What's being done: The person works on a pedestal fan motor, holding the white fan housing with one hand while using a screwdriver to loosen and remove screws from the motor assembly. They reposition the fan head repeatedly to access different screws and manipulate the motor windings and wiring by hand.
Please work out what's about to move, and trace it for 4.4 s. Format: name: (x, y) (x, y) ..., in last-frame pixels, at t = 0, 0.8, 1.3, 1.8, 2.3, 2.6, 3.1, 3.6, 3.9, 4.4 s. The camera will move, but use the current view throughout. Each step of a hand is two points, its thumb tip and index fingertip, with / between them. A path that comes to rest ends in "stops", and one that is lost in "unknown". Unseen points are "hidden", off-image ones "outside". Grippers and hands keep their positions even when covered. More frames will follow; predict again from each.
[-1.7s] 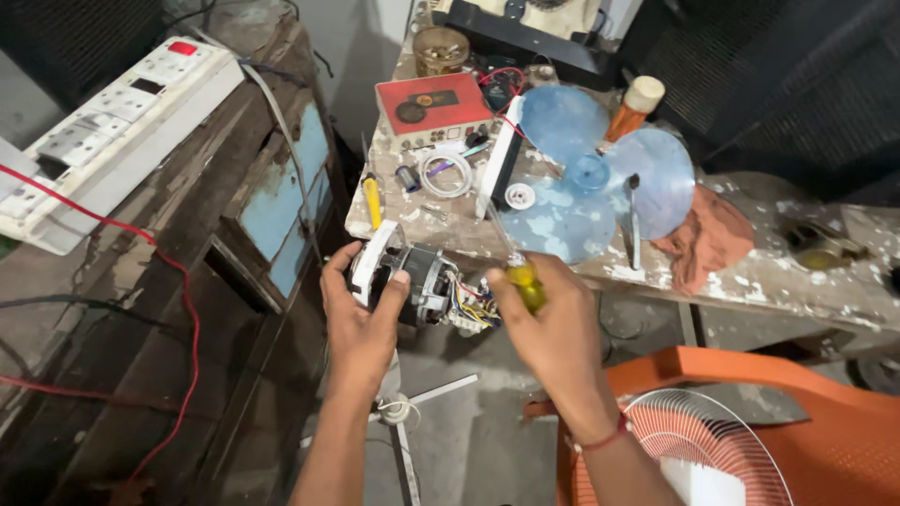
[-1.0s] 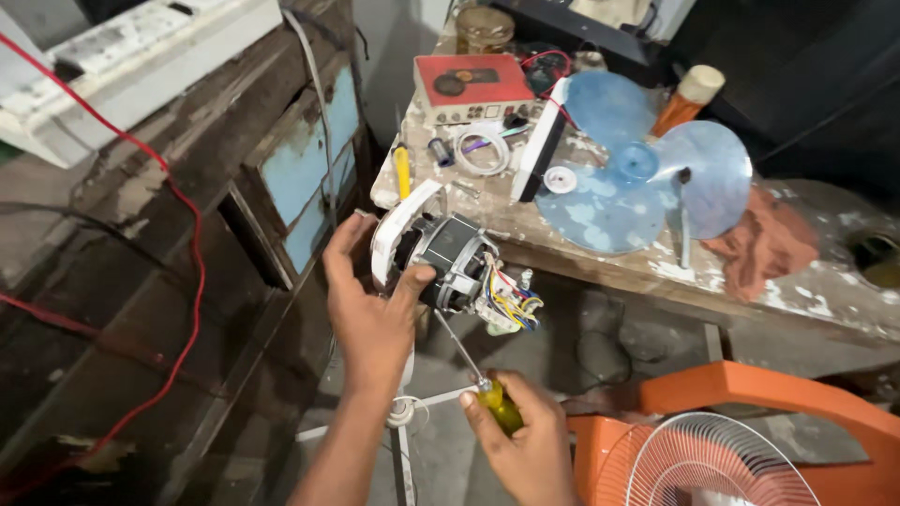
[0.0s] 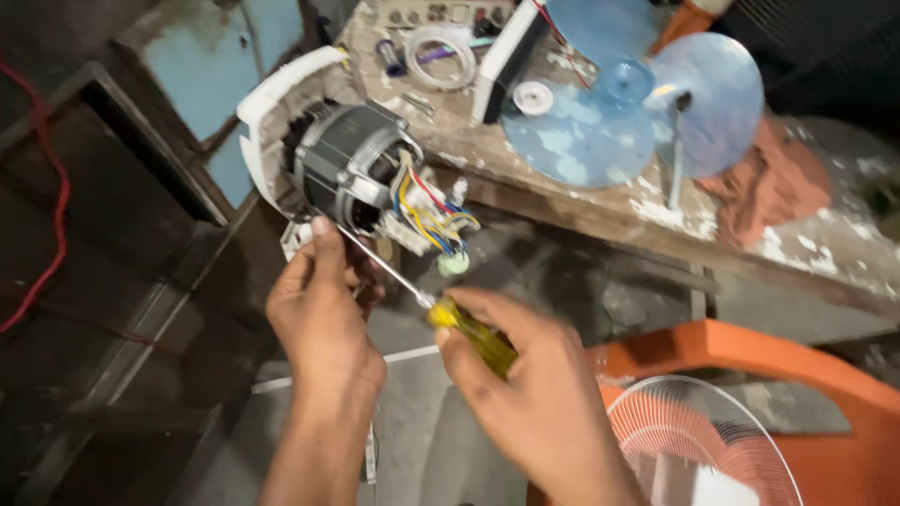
yellow-handled screwdriver: (432, 305) (452, 316) (452, 304) (452, 310) (447, 306) (451, 299) (444, 297) (443, 297) (449, 294) (447, 304)
left hand: (321, 224)/(351, 242) (348, 234)/(360, 228) (348, 225)/(355, 224) (348, 226)/(354, 230) (346, 225)/(359, 230) (342, 226)/(356, 229) (338, 224)/(347, 230) (334, 225)/(343, 230) (335, 222)/(348, 231) (343, 224)/(355, 232)
right hand: (444, 333)/(452, 295) (468, 355)/(471, 314) (470, 342)/(470, 298) (466, 348)/(465, 303) (466, 346)/(466, 303) (466, 336)/(474, 293) (485, 315)/(473, 346) (466, 316)/(480, 340) (466, 329)/(471, 301) (487, 314)/(445, 347)

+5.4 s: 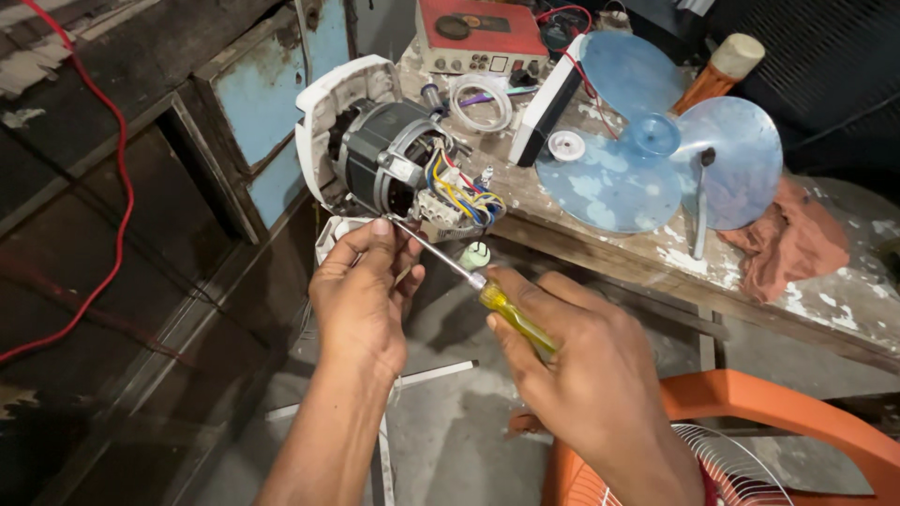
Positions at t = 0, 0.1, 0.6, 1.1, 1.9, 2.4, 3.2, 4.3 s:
yellow-handled screwdriver: (481, 285) (480, 286) (510, 326) (479, 338) (498, 351) (509, 322) (514, 314) (522, 324)
pedestal fan head with exposed motor: (387, 155) (385, 156) (428, 188) (423, 190) (444, 188) (439, 185) (431, 183) (429, 191)
left hand: (384, 225)/(389, 232) (383, 226)/(390, 233) (406, 251)/(413, 254) (364, 254)/(391, 263) (465, 209)/(404, 123) (466, 194)/(398, 120) (453, 197)/(372, 149) (408, 223)/(348, 153)
right hand: (495, 325)/(491, 270) (499, 328)/(497, 277) (544, 328)/(516, 354) (488, 368)/(489, 370) (495, 378)/(518, 342) (521, 344)/(504, 363) (527, 338)/(520, 330) (544, 365)/(544, 343)

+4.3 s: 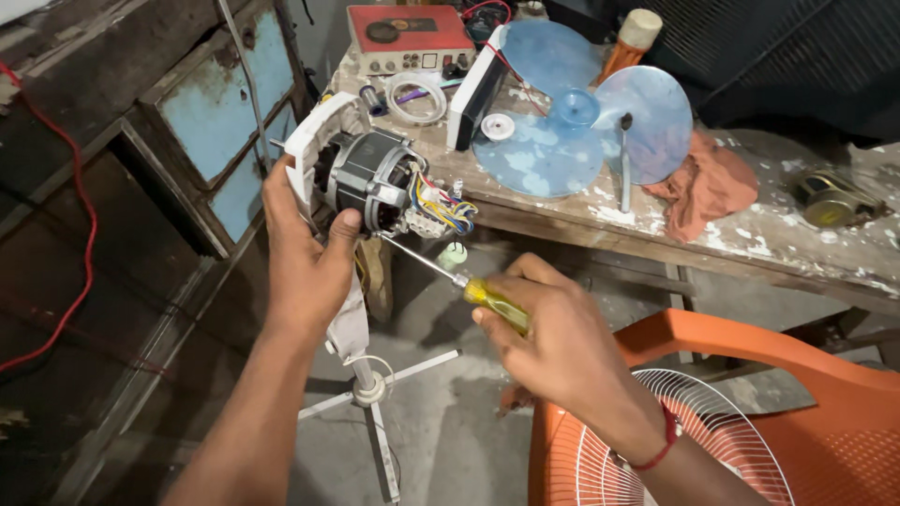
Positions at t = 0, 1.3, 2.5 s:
yellow-handled screwdriver: (464, 284) (471, 274) (485, 264)
left hand: (355, 211)/(290, 153) (351, 224)/(293, 164) (355, 227)/(307, 177)
right hand: (486, 317)/(486, 299) (499, 305)/(500, 272) (509, 293)/(507, 259)

